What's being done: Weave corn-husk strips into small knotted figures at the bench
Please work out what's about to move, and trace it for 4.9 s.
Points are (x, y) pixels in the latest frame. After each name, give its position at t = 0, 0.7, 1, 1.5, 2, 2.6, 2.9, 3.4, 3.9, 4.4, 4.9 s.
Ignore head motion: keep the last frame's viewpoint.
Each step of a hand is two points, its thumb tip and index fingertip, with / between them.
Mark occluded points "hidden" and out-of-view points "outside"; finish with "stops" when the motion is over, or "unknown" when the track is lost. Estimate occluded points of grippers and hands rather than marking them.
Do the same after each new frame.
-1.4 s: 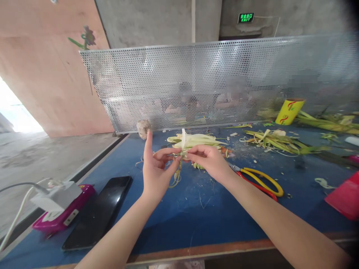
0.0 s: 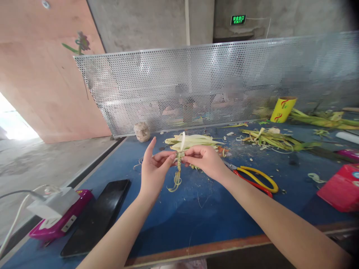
knotted corn-husk figure: (180, 158) (180, 159) (180, 158) (178, 163) (177, 161) (183, 164) (187, 165) (188, 168) (187, 171) (190, 167) (192, 174)
left hand: (176, 155)/(156, 138) (184, 162)/(164, 143) (184, 163)/(166, 144) (178, 157)/(167, 140) (174, 154)/(166, 145) (182, 161)/(170, 146) (183, 162)/(175, 147) (186, 168)/(172, 146) (187, 174)/(176, 181) (189, 167)/(181, 154) (195, 179)/(194, 173)
right hand: (182, 161)/(182, 159) (183, 159)/(183, 159) (183, 159)/(182, 161) (179, 163)/(181, 167) (181, 162)/(183, 165) (184, 158)/(183, 164) (185, 157)/(187, 164) (185, 158)/(188, 164) (184, 161)/(187, 167) (188, 159)/(192, 166) (190, 165)/(193, 172)

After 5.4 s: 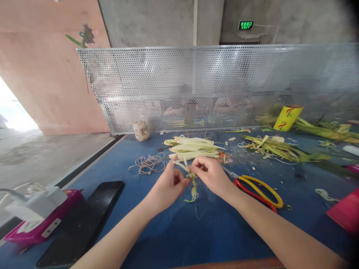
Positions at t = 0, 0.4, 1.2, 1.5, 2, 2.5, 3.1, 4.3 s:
left hand: (191, 178)/(180, 155) (192, 178)/(183, 158) (191, 190)/(177, 145) (186, 177)/(171, 140) (187, 176)/(175, 144) (185, 176)/(180, 147) (184, 174)/(173, 143) (184, 172)/(171, 141)
right hand: (191, 168)/(195, 174) (190, 166)/(194, 173) (190, 165)/(194, 172) (191, 166)/(195, 173) (188, 170)/(194, 176) (190, 169)/(193, 174) (188, 168)/(189, 172) (186, 176)/(187, 176)

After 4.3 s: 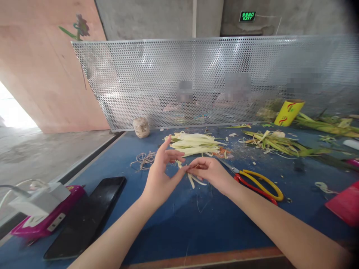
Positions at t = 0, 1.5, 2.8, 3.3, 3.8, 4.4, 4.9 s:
knotted corn-husk figure: (189, 173) (193, 183) (192, 186) (192, 181) (192, 177) stops
left hand: (185, 167)/(172, 136) (188, 181)/(187, 154) (192, 184)/(184, 144) (190, 175)/(186, 142) (190, 179)/(190, 146) (189, 172)/(181, 142) (194, 178)/(186, 147)
right hand: (187, 171)/(188, 171) (193, 183)/(192, 179) (195, 184)/(197, 188) (192, 175)/(196, 182) (190, 173)/(192, 179) (191, 180)/(193, 178) (194, 176)/(194, 177)

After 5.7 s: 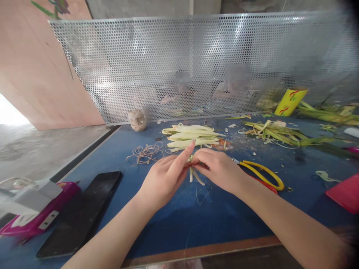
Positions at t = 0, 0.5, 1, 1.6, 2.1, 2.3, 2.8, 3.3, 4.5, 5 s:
left hand: (187, 169)/(194, 144) (185, 169)/(186, 137) (185, 169)/(190, 141) (183, 169)/(196, 151) (184, 174)/(192, 156) (185, 174)/(186, 148) (185, 171)/(176, 135) (182, 164)/(175, 133) (190, 167)/(182, 150) (190, 170)/(190, 147)
right hand: (194, 165)/(194, 169) (192, 166)/(190, 167) (194, 165)/(193, 167) (192, 168)/(191, 170) (195, 166)/(187, 168) (195, 167)/(188, 168) (196, 163)/(192, 165) (196, 157)/(193, 160) (191, 158)/(187, 159) (191, 156)/(190, 157)

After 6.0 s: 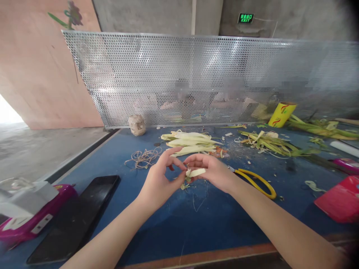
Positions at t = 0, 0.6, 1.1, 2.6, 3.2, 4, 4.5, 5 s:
knotted corn-husk figure: (189, 176) (189, 181) (186, 180) (189, 177) (189, 176) (185, 175) (185, 168) (189, 167)
left hand: (182, 173)/(183, 150) (185, 171)/(181, 149) (190, 169)/(181, 157) (182, 185)/(181, 150) (187, 178)/(186, 147) (185, 176)/(182, 147) (180, 170)/(175, 145) (182, 170)/(177, 147)
right hand: (186, 175)/(184, 166) (189, 178)/(184, 163) (188, 174)/(186, 164) (188, 168)/(186, 169) (189, 173)/(190, 169) (193, 175)/(187, 159) (189, 166)/(186, 152) (191, 162)/(189, 164)

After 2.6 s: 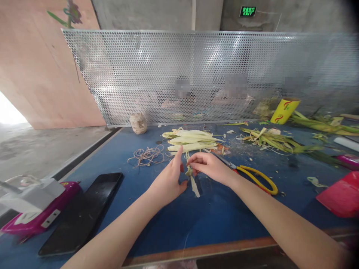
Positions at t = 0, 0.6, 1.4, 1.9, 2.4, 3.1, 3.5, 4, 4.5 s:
knotted corn-husk figure: (190, 173) (190, 172) (187, 171) (187, 165) (191, 164) (192, 170) (192, 181) (190, 180) (190, 179)
left hand: (184, 182)/(182, 147) (188, 175)/(187, 144) (187, 173)/(183, 144) (182, 167)/(176, 142) (184, 167)/(178, 144) (187, 169)/(176, 144) (189, 179)/(191, 149) (188, 178)/(188, 148) (187, 176)/(184, 150)
right hand: (190, 165)/(187, 166) (190, 170)/(191, 166) (195, 172)/(188, 156) (190, 163)/(187, 149) (193, 159)/(190, 161) (189, 168)/(193, 169) (190, 182)/(192, 180) stops

